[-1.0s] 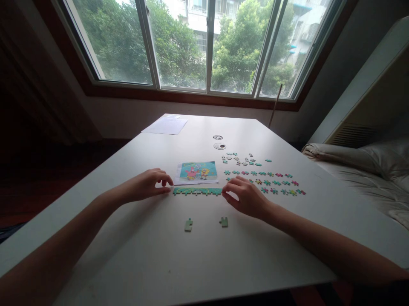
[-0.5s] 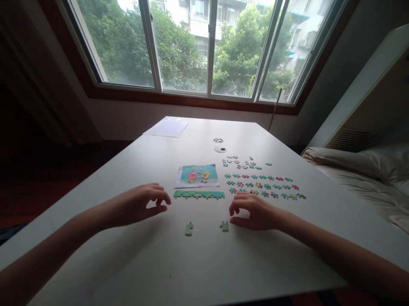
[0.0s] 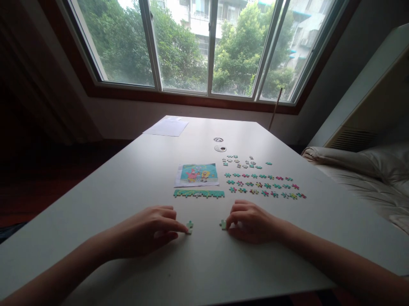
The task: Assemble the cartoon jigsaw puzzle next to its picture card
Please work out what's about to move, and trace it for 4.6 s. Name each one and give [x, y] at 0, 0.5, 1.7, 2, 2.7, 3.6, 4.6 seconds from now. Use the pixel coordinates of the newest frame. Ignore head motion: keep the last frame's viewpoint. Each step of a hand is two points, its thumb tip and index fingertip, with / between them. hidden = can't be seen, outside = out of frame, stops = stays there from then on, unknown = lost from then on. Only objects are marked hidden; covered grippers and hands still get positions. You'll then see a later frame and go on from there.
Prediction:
light green corner puzzle piece: [189, 227] [172, 210] [165, 226] stops
light green corner puzzle piece: [223, 224] [223, 215] [225, 225] stops
left hand: [175, 232]/[189, 236] [162, 214]/[173, 216] [162, 224]/[165, 221] [165, 205]/[175, 196] [167, 205]/[178, 198] [167, 206]/[177, 197] [165, 204]/[176, 194]
right hand: [231, 232]/[228, 232] [231, 223]/[226, 222] [230, 227]/[228, 225] [230, 207]/[225, 198] [230, 207]/[225, 195] [231, 208]/[226, 197] [274, 165]/[273, 163]

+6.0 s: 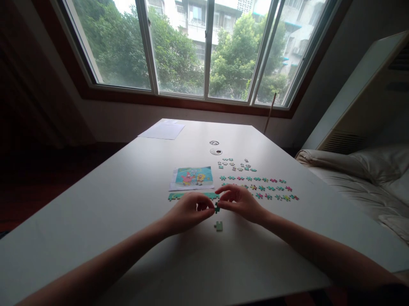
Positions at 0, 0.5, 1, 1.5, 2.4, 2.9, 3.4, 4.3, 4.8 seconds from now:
teal edge puzzle piece: [217, 207] [216, 198] [220, 198] [218, 201] stops
left hand: [213, 210]/[213, 213] [215, 202]/[213, 204] [209, 202]/[209, 204] [207, 207]/[215, 203] [209, 210]/[218, 204] [209, 210]/[218, 205] [191, 199]/[198, 198] stops
right hand: [217, 205]/[215, 195] [220, 205]/[218, 194] [224, 202]/[223, 196] [222, 203]/[221, 200] [223, 204]/[218, 200] [223, 204]/[217, 200] [224, 203]/[219, 202] [237, 182]/[234, 182] [249, 171]/[247, 170]

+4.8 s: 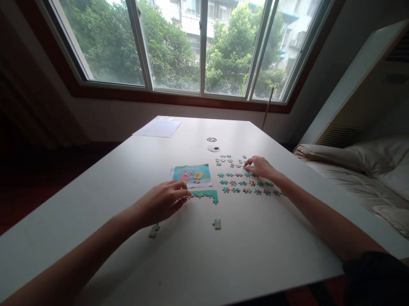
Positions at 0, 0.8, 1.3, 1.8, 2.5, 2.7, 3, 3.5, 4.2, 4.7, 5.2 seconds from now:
teal edge puzzle piece: [245, 166] [228, 196] [218, 213] [214, 198] [218, 197] [216, 207] stops
left hand: [185, 197]/[192, 198] [207, 206]/[210, 209] [220, 209]/[215, 213] [213, 198]/[208, 201] [205, 200]/[207, 202] [203, 208]/[211, 206] [203, 212]/[216, 209] [204, 212]/[215, 210] [186, 199]/[192, 197] [165, 193]/[162, 193] [165, 194]/[161, 193]
right hand: [246, 168]/[245, 167] [229, 193]/[226, 193] [215, 211]/[213, 199] [215, 206]/[218, 195] [221, 204]/[221, 196] [219, 211]/[219, 206] [219, 210]/[219, 205] [220, 210]/[218, 208] [222, 209]/[218, 208] [223, 209]/[220, 208] [226, 171]/[225, 171]

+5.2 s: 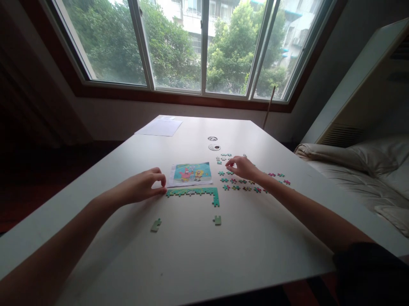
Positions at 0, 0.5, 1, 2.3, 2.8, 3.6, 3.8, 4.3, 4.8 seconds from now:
teal edge puzzle piece: [219, 162] [220, 162] [213, 164] [196, 183] [197, 184] [170, 196] [166, 200] stops
left hand: [167, 190]/[164, 189] [167, 190]/[164, 189] [175, 185]/[172, 188] [196, 188]/[194, 191] [197, 190]/[196, 192] [165, 189]/[159, 190] [165, 190]/[159, 191] [166, 194]/[158, 194] [166, 194]/[158, 193]
right hand: [227, 168]/[226, 168] [221, 165]/[222, 164] [215, 165]/[215, 166] [204, 186]/[203, 185] [204, 186]/[203, 188] [178, 197]/[176, 197] [173, 198]/[172, 198] [173, 198]/[172, 198] [172, 199]/[171, 194]

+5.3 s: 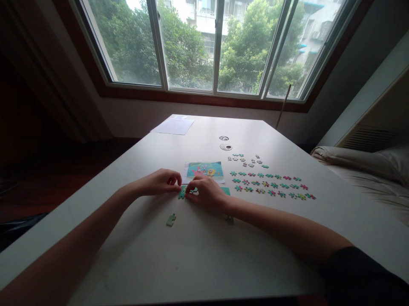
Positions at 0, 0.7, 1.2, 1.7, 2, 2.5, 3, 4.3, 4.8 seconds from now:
left hand: [181, 189]/[179, 189] [179, 188]/[177, 188] [175, 192]/[173, 191] [177, 196]/[177, 195] [177, 195]/[180, 194] [178, 195]/[181, 197] [173, 192]/[177, 193] [174, 191]/[182, 190] [173, 192]/[183, 193]
right hand: [187, 194]/[186, 194] [190, 193]/[189, 193] [216, 201]/[212, 193] [220, 205]/[214, 196] [221, 205]/[215, 196] [222, 204]/[216, 196] [222, 205]/[216, 196] [213, 201]/[211, 195] [188, 193]/[188, 194]

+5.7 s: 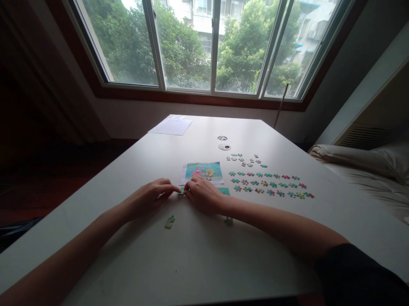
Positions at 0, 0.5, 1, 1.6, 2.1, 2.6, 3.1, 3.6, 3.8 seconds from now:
teal edge puzzle piece: [181, 194] [181, 194] [179, 201] [184, 203] [184, 201] [188, 204] [188, 206] [190, 208] [191, 210]
teal edge puzzle piece: [265, 166] [265, 166] [265, 166] [265, 166] [265, 164] [265, 163] [212, 207] [209, 213] [209, 213]
left hand: [169, 192]/[181, 193] [170, 191]/[181, 193] [170, 192]/[181, 194] [178, 200]/[184, 203] [179, 201]/[184, 204] [183, 203]/[188, 205] [185, 208]/[185, 207] [187, 207]/[185, 207] [183, 198]/[182, 201]
right hand: [184, 192]/[186, 191] [184, 190]/[186, 191] [183, 199]/[185, 198] [217, 186]/[216, 188] [267, 166]/[264, 164] [264, 164]/[264, 164] [215, 207]/[212, 204] [217, 188]/[216, 189] [237, 156]/[234, 157]

